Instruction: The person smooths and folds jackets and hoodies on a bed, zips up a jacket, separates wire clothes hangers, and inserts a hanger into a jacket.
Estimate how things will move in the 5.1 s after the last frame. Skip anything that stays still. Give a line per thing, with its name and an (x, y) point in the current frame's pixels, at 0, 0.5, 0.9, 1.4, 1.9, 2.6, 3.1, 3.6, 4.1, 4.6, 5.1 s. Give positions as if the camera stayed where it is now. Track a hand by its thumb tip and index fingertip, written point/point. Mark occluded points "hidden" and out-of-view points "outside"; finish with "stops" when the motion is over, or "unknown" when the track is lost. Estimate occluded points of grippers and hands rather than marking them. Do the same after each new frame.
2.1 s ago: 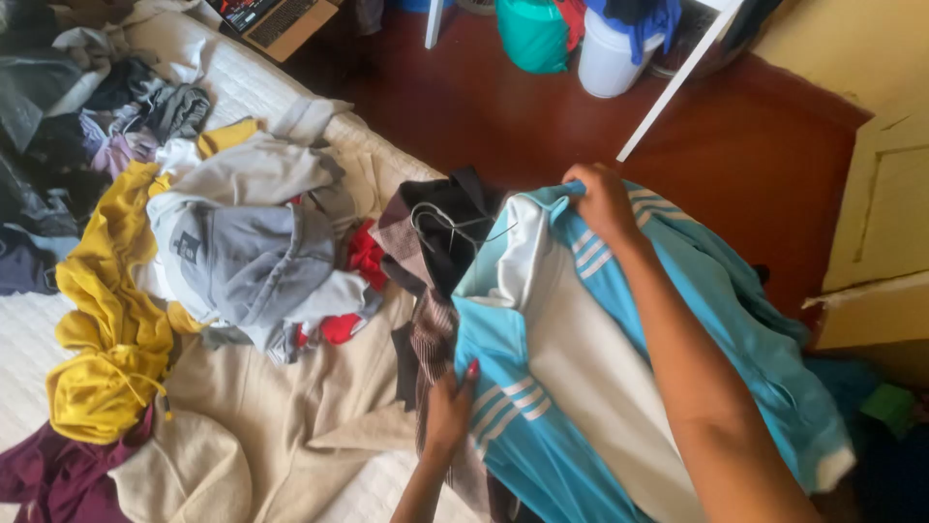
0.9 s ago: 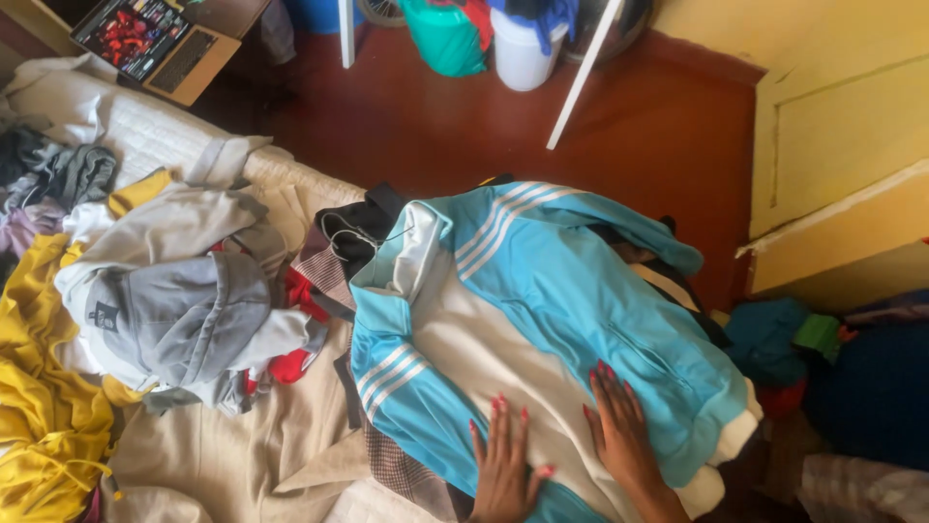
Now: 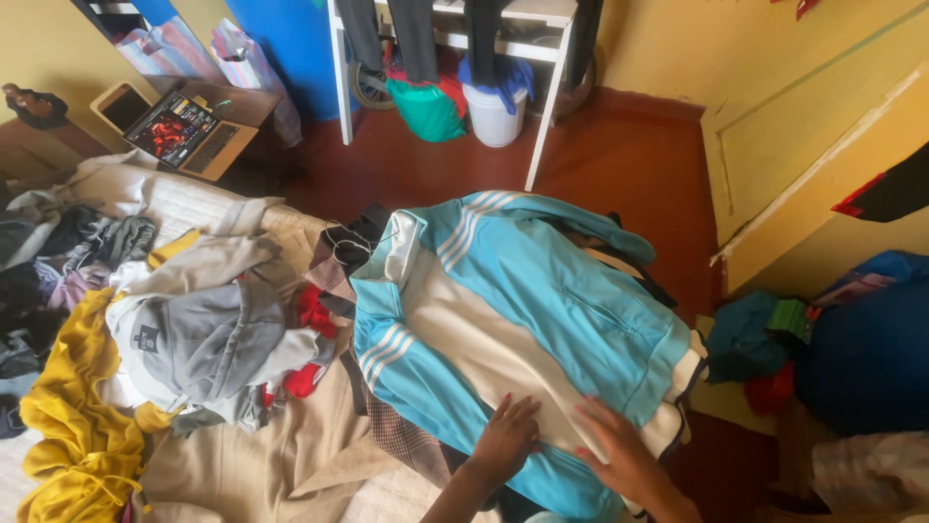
light grey hoodie with darker hood: (196, 320) (196, 320) (196, 320) (196, 320) (196, 320) (196, 320) (196, 320) (196, 320) (196, 320) (178, 358) outside
left hand: (542, 443)/(535, 434) (564, 378)/(560, 379) (557, 439)/(529, 380) (493, 461)/(465, 414) outside outside outside outside (276, 497)/(243, 479) (282, 517)/(233, 495) outside
right hand: (583, 454)/(578, 408) (610, 433)/(632, 428) (612, 415)/(619, 386) (521, 448)/(509, 414) outside/(378, 516) outside outside outside/(289, 498) (302, 369)/(285, 355) (257, 482)/(265, 473) outside

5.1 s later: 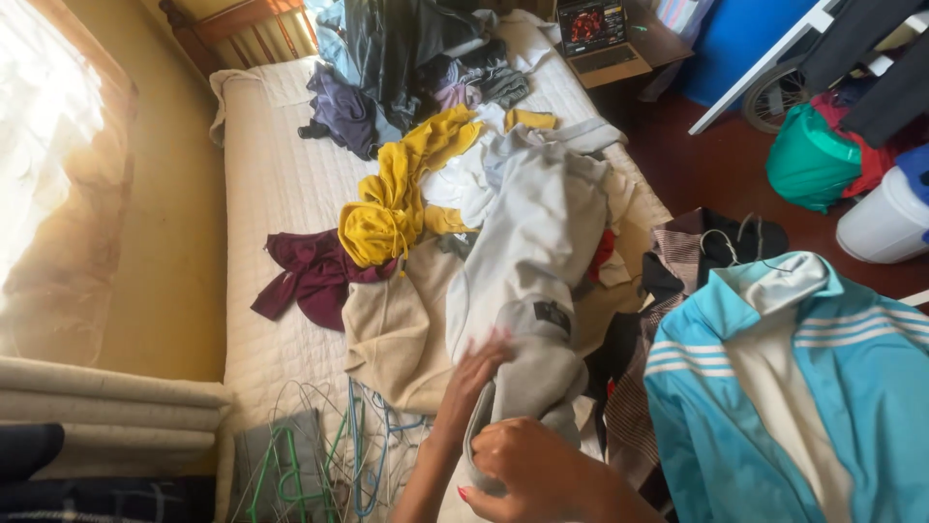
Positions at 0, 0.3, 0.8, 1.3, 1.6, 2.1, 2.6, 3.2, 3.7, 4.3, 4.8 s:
light grey hoodie with darker hood: (523, 298) (533, 373) (517, 371) (549, 485) outside (503, 438) (498, 419) (501, 423) (513, 458) (514, 462) (512, 492)
left hand: (491, 379)/(502, 347) (505, 416)/(496, 408) (481, 412)/(476, 377) (436, 477)/(433, 482) outside (411, 440)/(384, 407) outside/(477, 518) outside (461, 517)/(446, 493) outside outside
right hand: (462, 495)/(504, 475) (603, 414)/(601, 360) (583, 417)/(581, 397) (617, 470)/(608, 457) outside (564, 383)/(565, 343) outside/(548, 495) (584, 518)/(568, 509) outside (537, 485)/(522, 463) outside

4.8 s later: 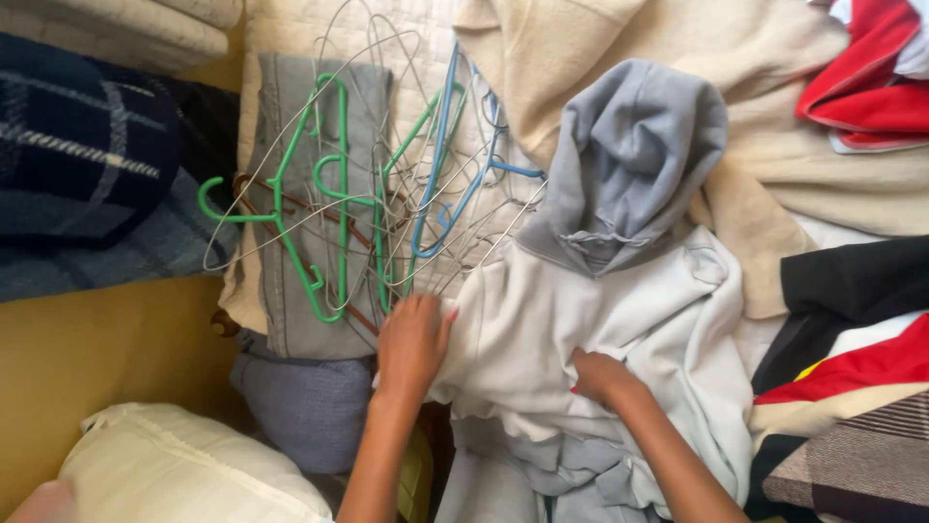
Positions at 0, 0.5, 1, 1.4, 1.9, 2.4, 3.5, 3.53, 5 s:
silver wire clothes hanger: (290, 153) (290, 153) (302, 203) (365, 265) (305, 197) (303, 175) (702, 322) (706, 321) (629, 240)
left hand: (452, 317)/(435, 307) (417, 212)/(394, 182) (312, 253)/(306, 257) (386, 354)/(386, 318) (308, 259)/(324, 238) (291, 224)/(314, 215) (639, 392)/(642, 376) (623, 365)/(624, 353) (546, 204)/(554, 207)
right hand: (578, 383)/(580, 358) (567, 350)/(568, 338) (453, 282)/(447, 267) (412, 239)/(423, 225) (413, 233)/(412, 227) (406, 248)/(403, 240) (760, 300)/(730, 291) (770, 301)/(739, 291) (698, 202)/(696, 229)

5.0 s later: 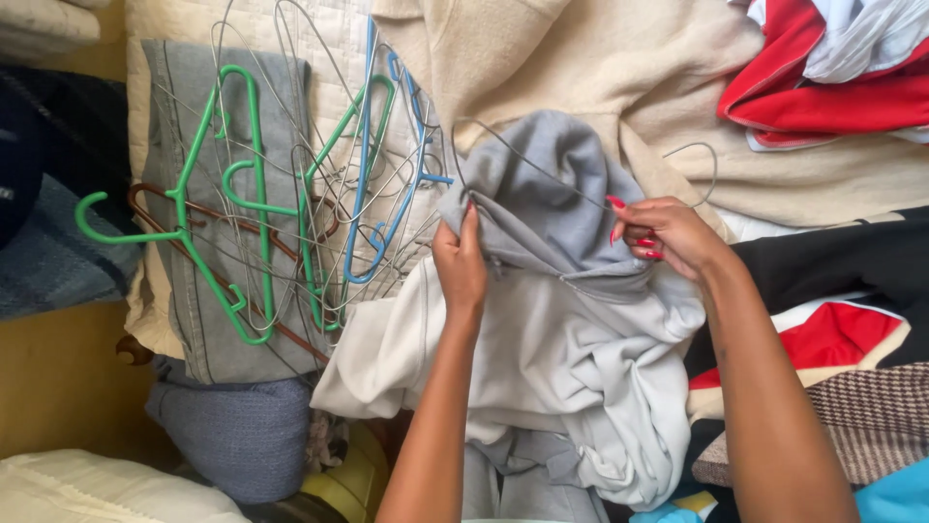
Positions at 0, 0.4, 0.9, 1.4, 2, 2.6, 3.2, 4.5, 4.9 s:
light grey hoodie with darker hood: (537, 320) (538, 312) (539, 310) (537, 304) (542, 310) (532, 313) (536, 312) (564, 313) (658, 468)
silver wire clothes hanger: (559, 240) (568, 182) (582, 157) (580, 194) (592, 217) (605, 216) hidden (621, 190) (871, 374)
left hand: (469, 212)/(479, 214) (487, 267)/(465, 218) (487, 263)/(470, 231) (455, 249)/(455, 232) (477, 229)/(479, 224) (502, 214)/(482, 234) (455, 149)/(468, 202) (448, 258)/(435, 238) (449, 347)/(426, 340)
right hand: (623, 204)/(621, 232) (605, 168)/(606, 201) (636, 160)/(628, 189) (629, 181)/(642, 210) (667, 221)/(662, 214) (510, 138)/(497, 92) (541, 268)/(526, 265) (670, 176)/(655, 177) outside

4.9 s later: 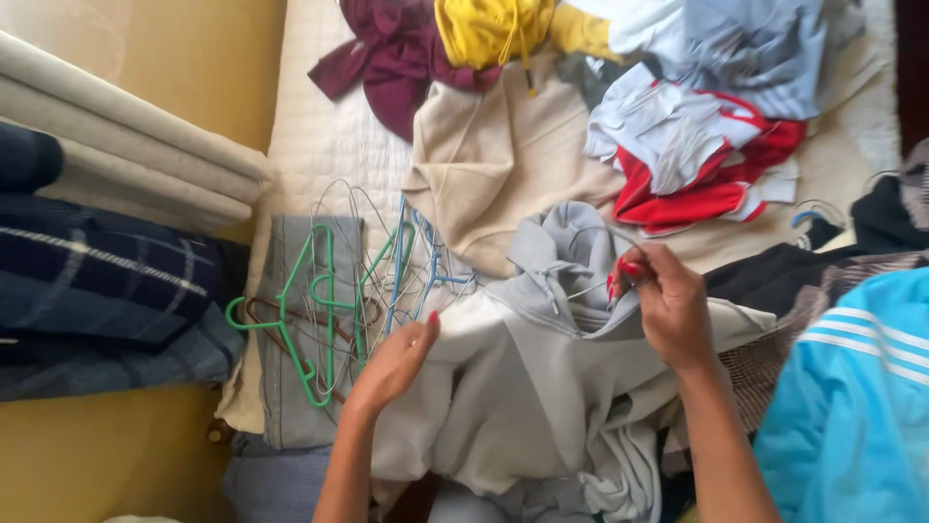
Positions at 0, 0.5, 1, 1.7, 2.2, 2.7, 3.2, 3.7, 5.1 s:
light grey hoodie with darker hood: (544, 363) (582, 501) outside (650, 472) outside (573, 395) (576, 381) (585, 423) hidden
silver wire clothes hanger: (595, 283) (650, 298) (738, 345) (692, 341) (688, 298) (535, 290) (522, 273) hidden hidden
left hand: (442, 325)/(432, 332) (466, 369)/(478, 365) (431, 387)/(393, 334) (450, 435)/(493, 409) (482, 439)/(417, 307) (415, 359)/(418, 332) (372, 347)/(375, 315) (375, 350)/(365, 303) unknown
right hand: (628, 264)/(626, 266) (703, 254)/(694, 259) (881, 311)/(876, 316) (783, 324)/(779, 308) (820, 259)/(832, 257) (759, 324)/(755, 288) (837, 280)/(825, 256) (775, 266)/(796, 250) unknown

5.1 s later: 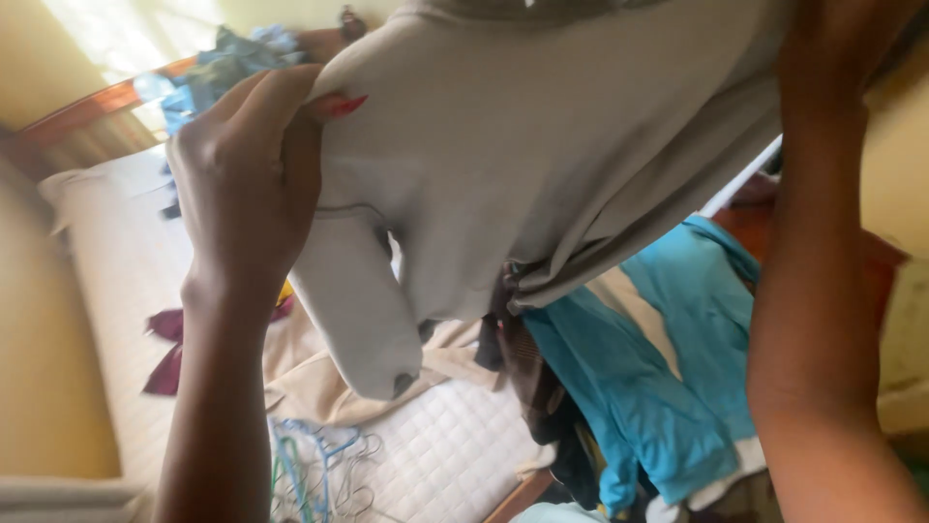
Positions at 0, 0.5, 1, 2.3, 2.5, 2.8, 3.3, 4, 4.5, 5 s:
light grey hoodie with darker hood: (508, 167) outside (907, 276) (674, 321) (670, 324) (661, 310) (689, 298) stops
silver wire clothes hanger: hidden hidden outside (583, 162) (583, 162) (583, 162) hidden hidden hidden hidden
left hand: (287, 106)/(316, 69) outside (777, 212)/(749, 204) (621, 285)/(620, 251) (604, 272)/(579, 237) (602, 279)/(575, 242) (592, 287)/(587, 251) (467, 333)/(449, 300) (433, 297)/(418, 268) (417, 272)/(404, 251)

